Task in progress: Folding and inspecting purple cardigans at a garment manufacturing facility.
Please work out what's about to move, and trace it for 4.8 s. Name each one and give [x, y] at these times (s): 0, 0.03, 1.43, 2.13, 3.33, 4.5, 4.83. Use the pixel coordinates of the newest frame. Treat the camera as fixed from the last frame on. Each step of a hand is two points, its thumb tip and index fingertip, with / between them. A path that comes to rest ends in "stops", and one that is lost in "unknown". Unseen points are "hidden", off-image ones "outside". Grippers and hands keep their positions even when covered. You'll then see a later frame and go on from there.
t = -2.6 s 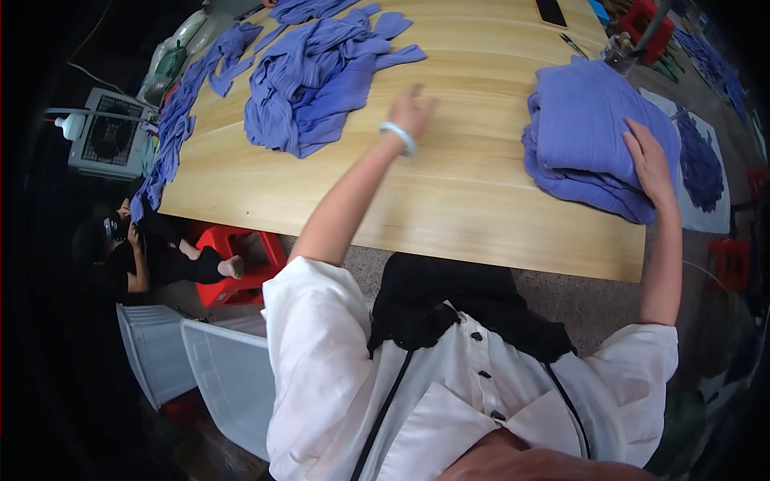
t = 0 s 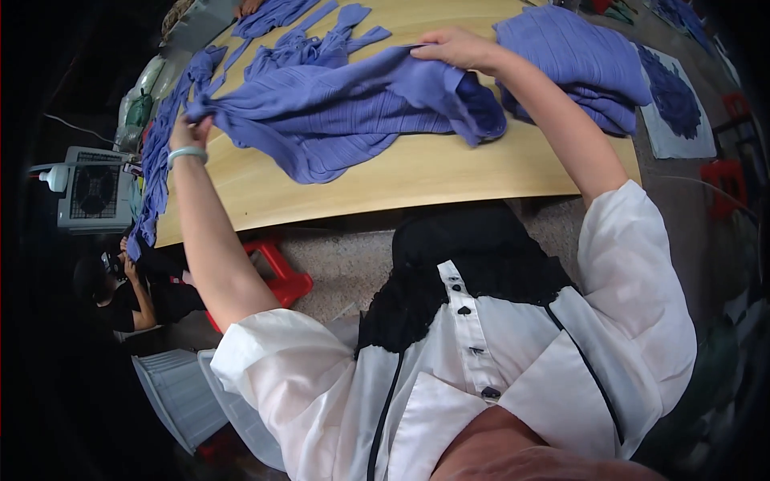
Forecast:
purple ribbed cardigan: [349, 111] [344, 118] [377, 118] [403, 133] [403, 162] [371, 116] [360, 118]
left hand: [173, 113]/[180, 106] [190, 117]/[196, 115] [293, 172]/[301, 171] [396, 169]/[389, 138] [295, 165]/[285, 159] [272, 203]/[272, 200] [255, 197]/[254, 197]
right hand: [414, 43]/[414, 48] [405, 55]/[407, 61] [431, 28]/[423, 26] [435, 98]/[437, 68] [475, 103]/[471, 87] [437, 83]/[426, 64] [404, 79]/[401, 75]

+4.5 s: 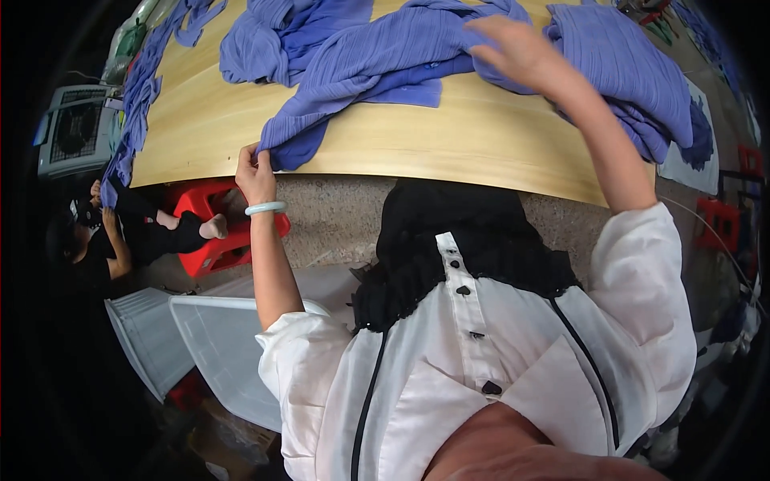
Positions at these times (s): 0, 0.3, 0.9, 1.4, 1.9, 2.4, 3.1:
purple ribbed cardigan: [385, 63] [374, 65] [396, 90] [404, 94] [418, 86] [428, 89] [406, 34]
left hand: [263, 147]/[262, 143] [245, 140]/[243, 139] [244, 127]/[246, 127] [223, 129]/[226, 126] [274, 119]/[279, 130] [423, 106]/[394, 94] [288, 62]/[285, 72]
right hand: [479, 49]/[472, 26] [436, 33]/[433, 28] outside [490, 17]/outside [533, 67]/[525, 53] [468, 40]/[482, 30] [450, 50]/[444, 28]

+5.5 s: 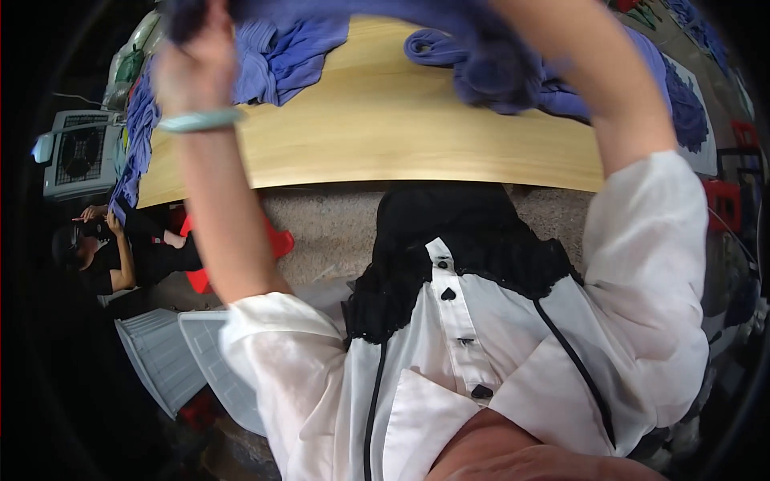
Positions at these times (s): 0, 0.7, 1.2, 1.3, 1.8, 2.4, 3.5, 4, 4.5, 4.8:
purple ribbed cardigan: [451, 30] [425, 87] [370, 108] [372, 105] [375, 87] [391, 101] [394, 99] [397, 100] stops
left hand: [191, 14]/outside [279, 126]/[308, 114] [210, 104]/[224, 95] [214, 106]/[225, 98] [221, 105]/[230, 98] [283, 125]/[288, 120] [307, 152]/[310, 157] [310, 157]/[312, 165] [308, 156]/[311, 159] [310, 165]/[315, 168]
right hand: outside [311, 137]/[300, 129] [413, 78]/[413, 59] [426, 78]/[431, 62] outside [456, 111]/[450, 87] [321, 168]/[321, 161] unknown

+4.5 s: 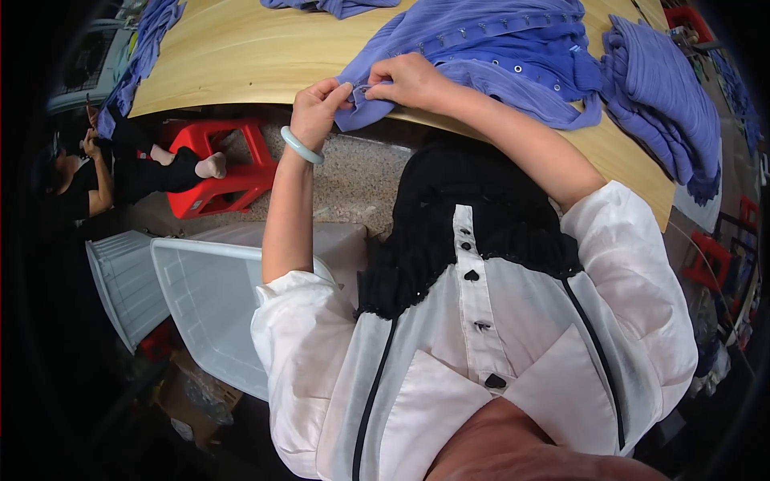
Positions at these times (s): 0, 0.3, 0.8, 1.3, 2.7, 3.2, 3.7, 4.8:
left hand: [349, 86]/[352, 90] [345, 96]/[349, 101] [366, 67]/[358, 67] [369, 64]/[364, 63] [390, 55]/[378, 59] [388, 48]/[379, 51] [382, 47]/[376, 56] [408, 40]/[403, 42]
right hand: [371, 96]/[378, 85] [390, 96]/[390, 86] [390, 89]/[389, 82] [385, 68]/[384, 63] [405, 73]/[404, 65] [394, 57]/[398, 51] [414, 66]/[416, 56] [418, 48]/[420, 43]

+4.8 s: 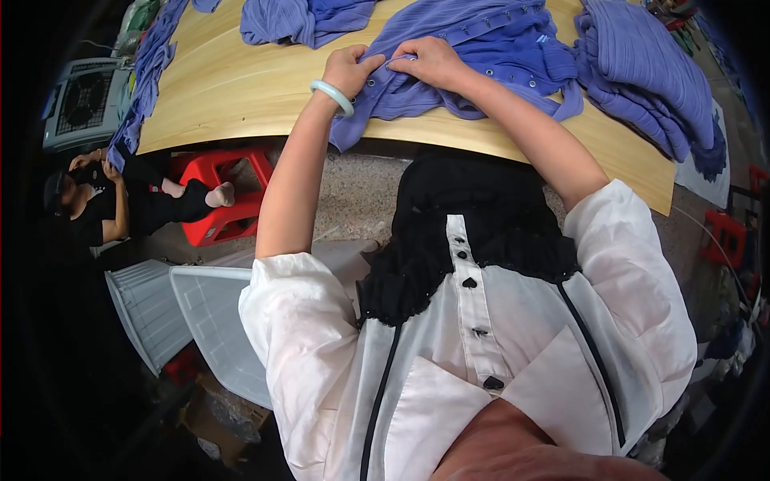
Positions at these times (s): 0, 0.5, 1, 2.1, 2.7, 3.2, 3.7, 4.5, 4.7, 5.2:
left hand: [383, 59]/[380, 61] [378, 64]/[377, 66] [399, 60]/[386, 48] [400, 56]/[399, 56] [397, 52]/[393, 49] [401, 55]/[399, 55] [396, 57]/[394, 57] [420, 44]/[412, 44] stops
right hand: [392, 66]/[395, 60] [405, 78]/[409, 68] [414, 79]/[414, 70] [407, 65]/[407, 61] [408, 60]/[409, 55] [408, 71]/[414, 62] [437, 72]/[439, 63] [428, 53]/[430, 46] [428, 56]/[430, 49] [453, 67]/[457, 59]

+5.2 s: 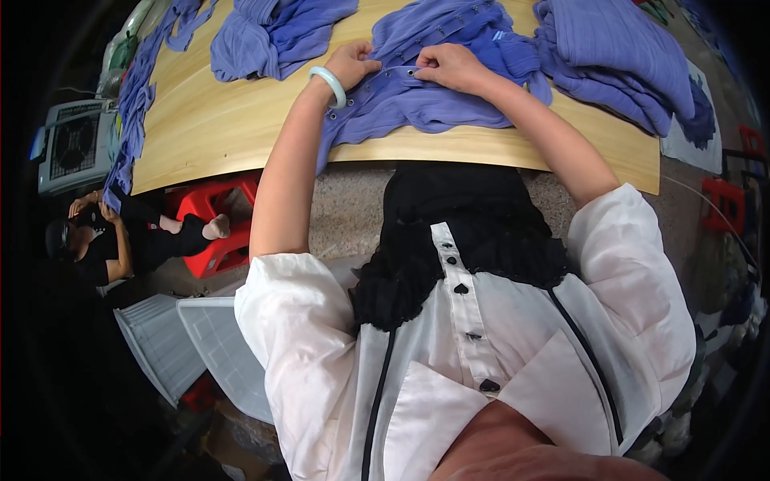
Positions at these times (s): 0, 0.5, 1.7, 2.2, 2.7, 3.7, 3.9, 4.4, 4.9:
purple ribbed cardigan: [436, 72] [439, 72] [440, 71] [438, 71] [440, 71] [413, 75] stops
left hand: [383, 62]/[378, 59] [397, 51]/[388, 50] [400, 50]/[397, 54] [397, 52]/[396, 54] [397, 51]/[398, 53] [314, 94]/[313, 78] [318, 89]/[318, 72] [376, 60]/[370, 54] [375, 58]/[373, 51]
right hand: [419, 77]/[422, 69] [413, 66]/[417, 63] [410, 65]/[414, 60] [405, 64]/[410, 60] [412, 74]/[416, 66] [492, 80]/[492, 74] [476, 55]/[475, 45] [389, 83]/[394, 71] [390, 61]/[393, 55]

